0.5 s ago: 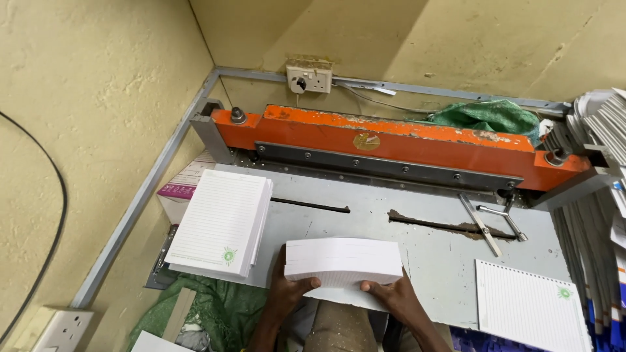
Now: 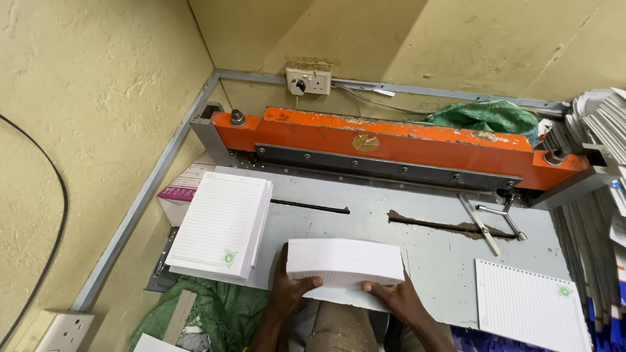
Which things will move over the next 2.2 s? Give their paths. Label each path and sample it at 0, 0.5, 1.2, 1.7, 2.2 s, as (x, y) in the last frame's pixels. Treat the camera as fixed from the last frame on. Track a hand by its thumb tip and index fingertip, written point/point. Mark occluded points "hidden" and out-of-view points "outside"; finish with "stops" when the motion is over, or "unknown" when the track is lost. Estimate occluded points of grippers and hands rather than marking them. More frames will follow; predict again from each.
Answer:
thick stack of lined paper: (345, 263) (322, 225) (312, 218) stops
thin sheaf of lined paper: hidden hidden hidden (313, 213) (358, 284)
left hand: (323, 280)/(304, 247) (316, 253)/(304, 235) (315, 243)/(316, 242) (314, 242)/(312, 240) (321, 271)/(328, 268)
right hand: (364, 287)/(372, 262) (335, 223)/(368, 220) (350, 209)/(365, 227) (346, 205)/(341, 216) (396, 281)/(383, 272)

